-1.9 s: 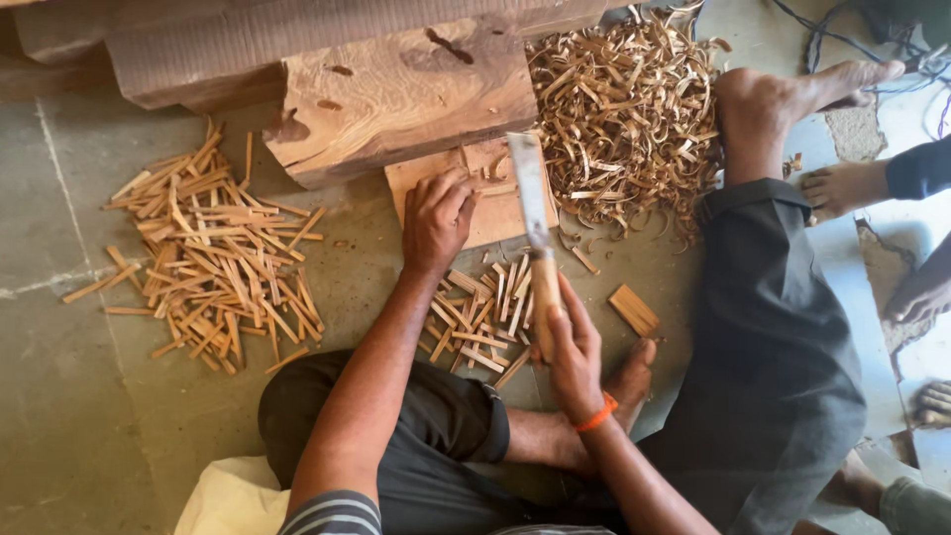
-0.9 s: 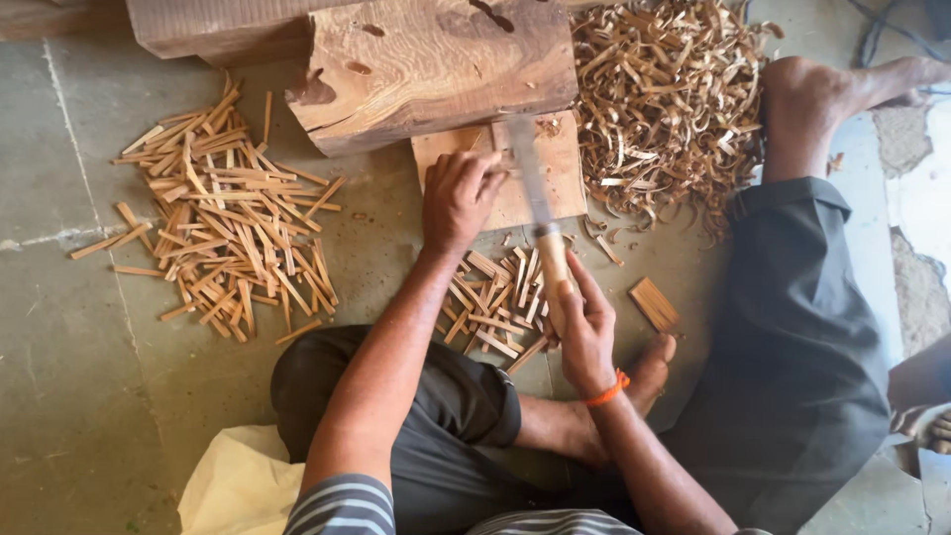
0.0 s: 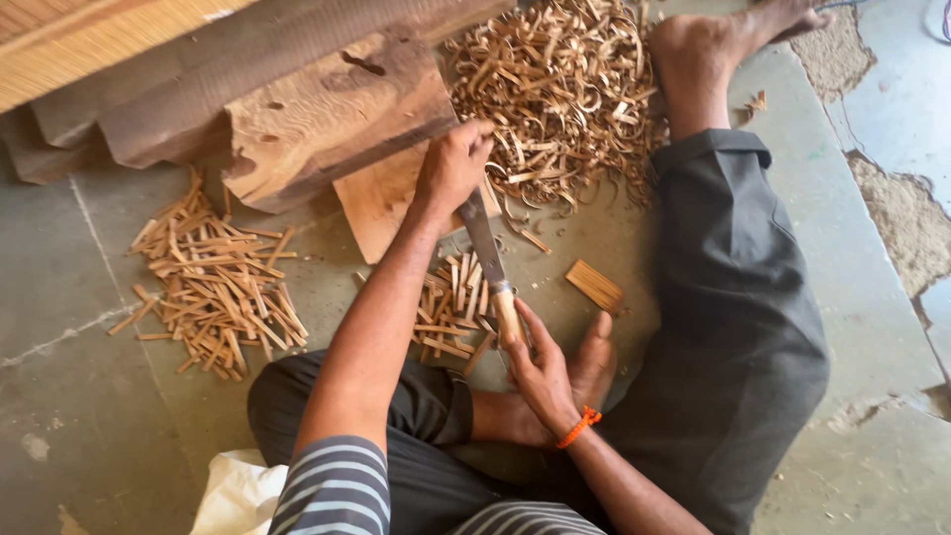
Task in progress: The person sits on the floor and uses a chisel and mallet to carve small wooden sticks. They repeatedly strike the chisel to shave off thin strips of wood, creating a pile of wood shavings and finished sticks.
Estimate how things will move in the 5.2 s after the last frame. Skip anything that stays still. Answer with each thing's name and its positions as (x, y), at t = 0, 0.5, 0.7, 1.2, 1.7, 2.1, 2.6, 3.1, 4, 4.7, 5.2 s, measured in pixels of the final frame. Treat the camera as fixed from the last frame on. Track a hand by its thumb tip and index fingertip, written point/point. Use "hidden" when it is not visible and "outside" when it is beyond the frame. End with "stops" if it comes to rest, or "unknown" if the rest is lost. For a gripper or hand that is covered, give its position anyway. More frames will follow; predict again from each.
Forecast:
wooden-handled knife blade: (498, 282) (490, 269) (490, 269) (492, 267) (494, 268) (500, 271) (498, 267) (489, 265) (429, 227) (485, 267) (463, 269)
thin pale wooden stick: hidden hidden hidden (406, 266) (398, 271) (397, 266) (395, 175) (407, 165) (403, 147) (410, 164) (411, 171)
left hand: (489, 143)/(492, 130) (427, 270)/(423, 264) (444, 276)/(440, 273) (407, 289)/(391, 249) (392, 280)/(378, 244) (393, 276)/(382, 261) (406, 192)/(399, 192) (417, 193)/(405, 186) (410, 192)/(414, 182) (428, 197)/(416, 181) (420, 196)/(409, 178)
right hand: (510, 338)/(516, 302) (520, 306)/(520, 290) (519, 305)/(520, 289) (521, 303)/(522, 287) (523, 306)/(525, 289) (527, 308)/(529, 293) (524, 305)/(527, 288) (503, 328)/(518, 286) (444, 282)/(456, 250) (499, 325)/(514, 289) (485, 326)/(498, 286)

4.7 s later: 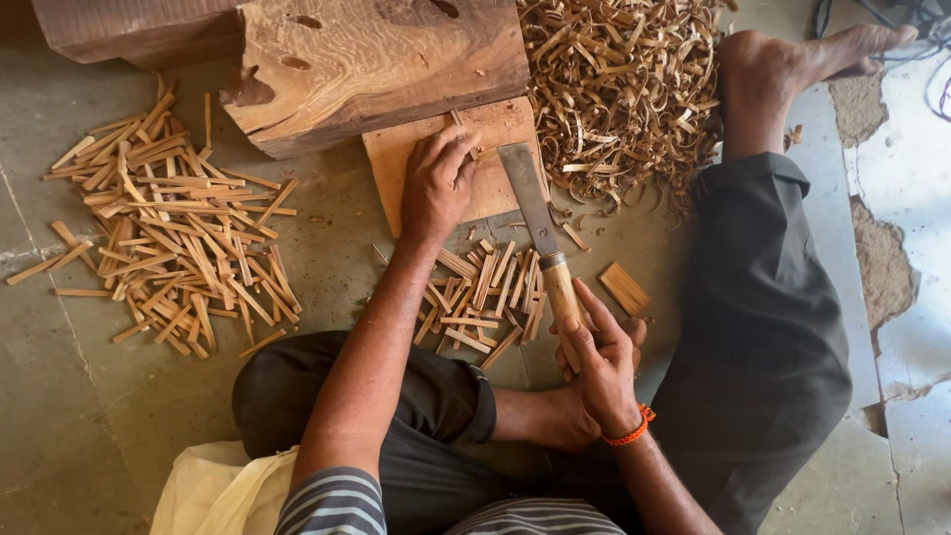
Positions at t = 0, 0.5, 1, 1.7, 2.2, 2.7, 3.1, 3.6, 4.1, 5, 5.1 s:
wooden-handled knife blade: (551, 257) (532, 257) (524, 247) (504, 220) (558, 245) (527, 249) (511, 223) (550, 219) (559, 269) (553, 263) (551, 261)
thin pale wooden stick: (458, 122) (459, 130) (462, 126) (466, 118) (466, 120) (463, 122) (457, 118) (459, 131) (468, 160) (463, 131) (463, 128)
left hand: (478, 166)/(471, 145) (471, 162)/(465, 140) (470, 160)/(478, 155) (469, 166)/(481, 149) (478, 163)/(479, 148) (470, 157)/(477, 151) (472, 157)/(480, 146) (459, 147)/(450, 138) (451, 141)/(446, 119) (510, 143)/(499, 125) (509, 148)/(502, 112)
right hand: (569, 322)/(576, 284) (559, 323)/(565, 280) (537, 310)/(547, 272) (516, 272)/(525, 235) (574, 312)/(583, 272) (546, 312)/(553, 273) (527, 287)/(537, 248) (563, 293)/(572, 253) (573, 330)/(580, 294) (561, 321)/(572, 285) (560, 321)/(570, 285)

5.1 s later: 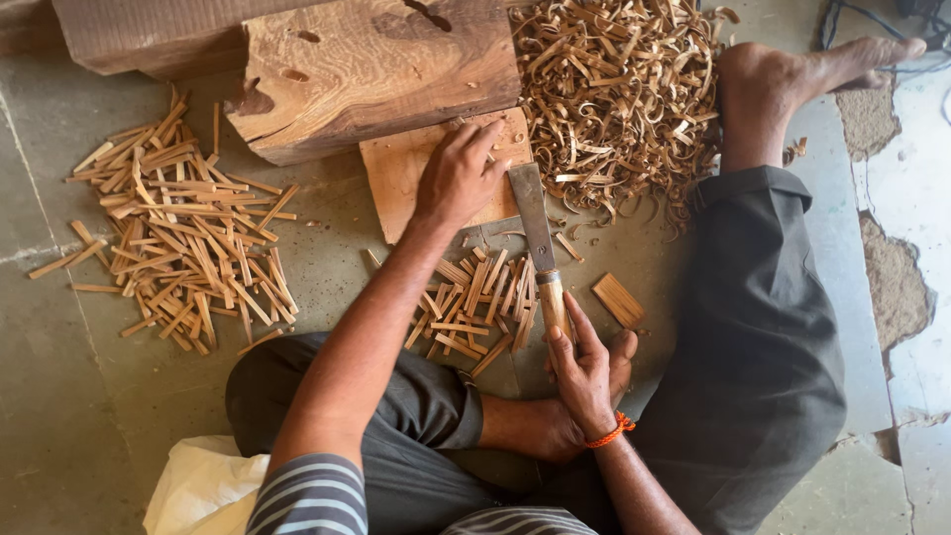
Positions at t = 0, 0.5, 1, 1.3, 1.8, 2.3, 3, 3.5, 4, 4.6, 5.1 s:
wooden-handled knife blade: (545, 273) (543, 272) (543, 271) (547, 273) (547, 271) (545, 270) (496, 229) (523, 243) (537, 269) (507, 246) (501, 233)
thin pale wooden stick: (458, 143) (456, 128) (461, 157) (454, 135) (450, 140) (445, 134) (450, 125) (456, 143) (449, 140) (459, 129) (455, 129)
left hand: (504, 162)/(496, 127) (456, 159)/(473, 152) (466, 190)/(465, 181) (465, 172)/(462, 159) (458, 174)/(462, 163) (461, 173)/(466, 162) (458, 176)/(467, 167) (466, 173)/(463, 159) (458, 173)/(467, 152) (460, 167)/(473, 164) (463, 174)/(471, 166)
right hand: (552, 333)/(565, 297) (549, 333)/(562, 296) (550, 333)/(563, 295) (555, 334)/(567, 297) (556, 333)/(571, 296) (552, 334)/(568, 295) (508, 290)/(522, 254) (533, 309)/(542, 273) (547, 334)/(563, 295) (516, 308)/(530, 271) (505, 280)/(519, 245)

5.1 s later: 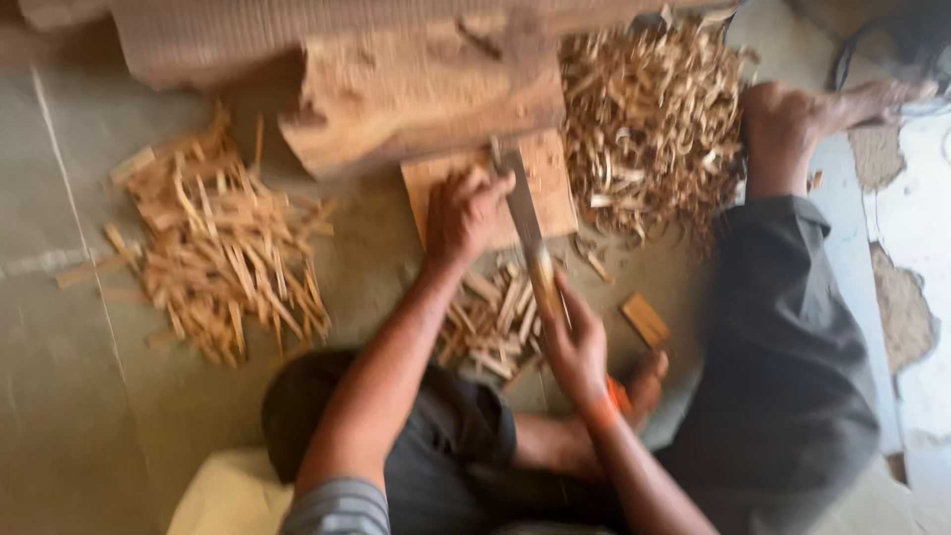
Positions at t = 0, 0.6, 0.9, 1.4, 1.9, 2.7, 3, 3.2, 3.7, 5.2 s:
wooden-handled knife blade: (536, 253) (579, 303) (591, 293) (605, 263) (613, 271) (621, 279) (618, 282) (617, 284) (600, 275) (539, 251)
thin pale wooden stick: (495, 152) (482, 159) (347, 175) (324, 260) stops
thin wooden stick: hidden hidden hidden hidden (510, 254) (553, 277) (533, 275) (522, 252) (486, 159) (493, 144)
left hand: (499, 194)/(508, 188) (472, 166)/(468, 163) (326, 190)/(322, 188) (508, 258)/(505, 249) (518, 240)/(512, 241) (540, 269)/(540, 268) (522, 273)/(524, 259) (520, 250)/(513, 225) (481, 151)/(486, 139) (498, 171)/(507, 169)
right hand: (542, 299)/(553, 265) (588, 360)/(597, 324) (607, 339)/(610, 307) (639, 302)/(631, 281) (643, 308)/(636, 285) (649, 317)/(644, 294) (646, 319)/(640, 298) (646, 322)/(641, 301) (627, 323)/(624, 299) (546, 309)/(564, 273)

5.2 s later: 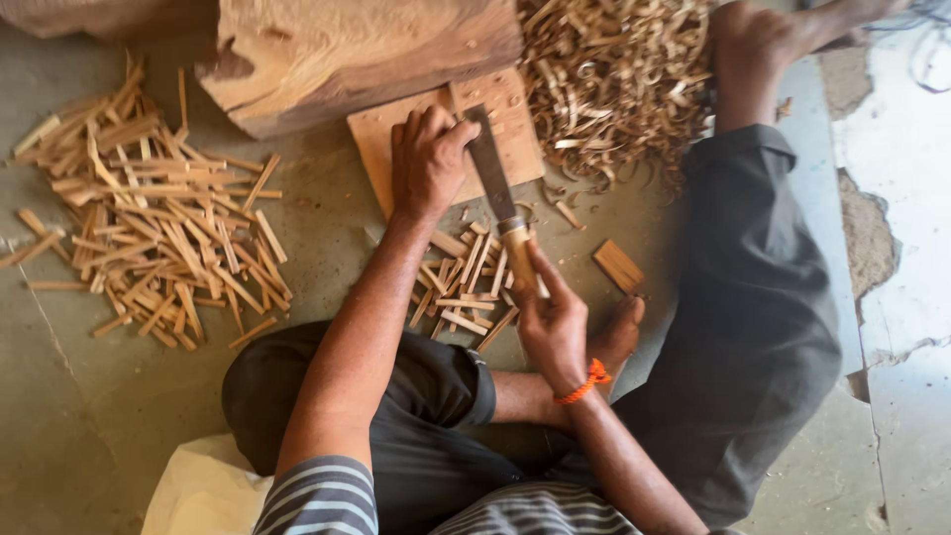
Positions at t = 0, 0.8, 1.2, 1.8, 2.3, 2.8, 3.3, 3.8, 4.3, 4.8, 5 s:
wooden-handled knife blade: (508, 221) (504, 205) (557, 233) (506, 204) (498, 195) (541, 242) (520, 234) (515, 227) (529, 236) (534, 240) (524, 246)
thin wooden stick: (455, 101) (460, 92) (459, 107) (450, 97) (452, 87) (456, 112) (453, 108) (447, 115) (477, 104) (450, 109) (447, 108)
left hand: (461, 132)/(471, 130) (467, 156)/(479, 139) (481, 146)/(471, 130) (465, 144)/(471, 138) (461, 143)/(470, 122) (476, 145)/(459, 121) (466, 144)/(471, 139) (466, 149)/(475, 138) (483, 144)/(481, 116) (468, 145)/(460, 129) (456, 137)/(462, 129)
right hand: (518, 283)/(535, 244) (512, 266)/(527, 227) (569, 305)/(579, 262) (523, 264)/(534, 226) (514, 256)/(521, 220) (561, 313)/(571, 271) (534, 295)/(545, 254) (531, 287)/(541, 247) (547, 296)/(548, 259) (551, 306)/(561, 266) (542, 312)/(551, 269)

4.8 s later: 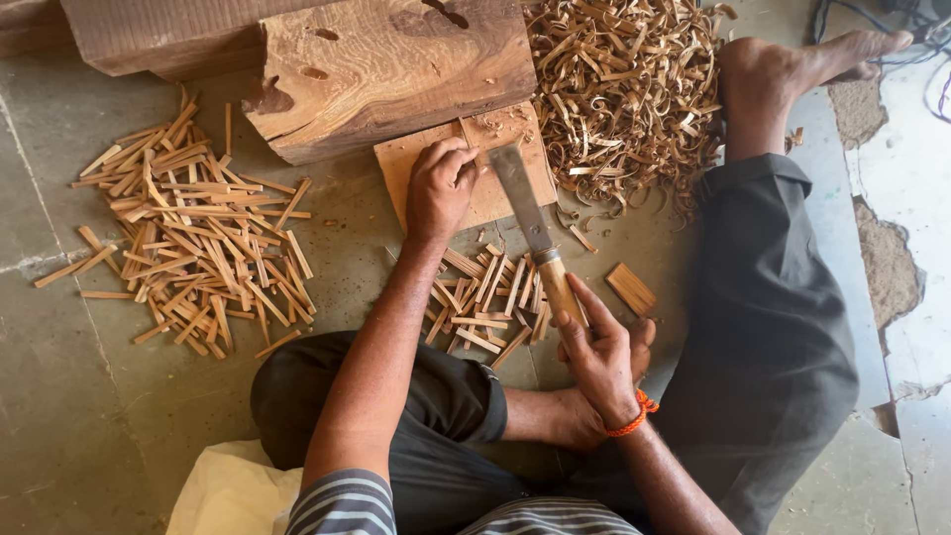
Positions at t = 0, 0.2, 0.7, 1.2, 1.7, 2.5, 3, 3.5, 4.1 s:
wooden-handled knife blade: (544, 254) (534, 260) (512, 221) (538, 259) (557, 259) (571, 261) (565, 273) (538, 261) (526, 252)
thin wooden stick: (465, 135) (462, 134) (457, 129) (390, 126) hidden hidden hidden hidden hidden
left hand: (482, 167)/(473, 153) (470, 161)/(476, 153) (475, 169)/(475, 153) (369, 132)/(375, 130) (323, 186)/(321, 161) (522, 124)/(529, 92) (528, 137)/(526, 135) (432, 196)/(433, 177) (446, 251)/(445, 246)
right hand: (561, 318)/(570, 279) (552, 323)/(561, 283) (524, 275)/(532, 243) (549, 318)/(557, 281) (567, 314)/(571, 280) (575, 315)/(586, 277) (564, 324)/(578, 284) (550, 309)/(559, 278) (537, 299)/(545, 267)

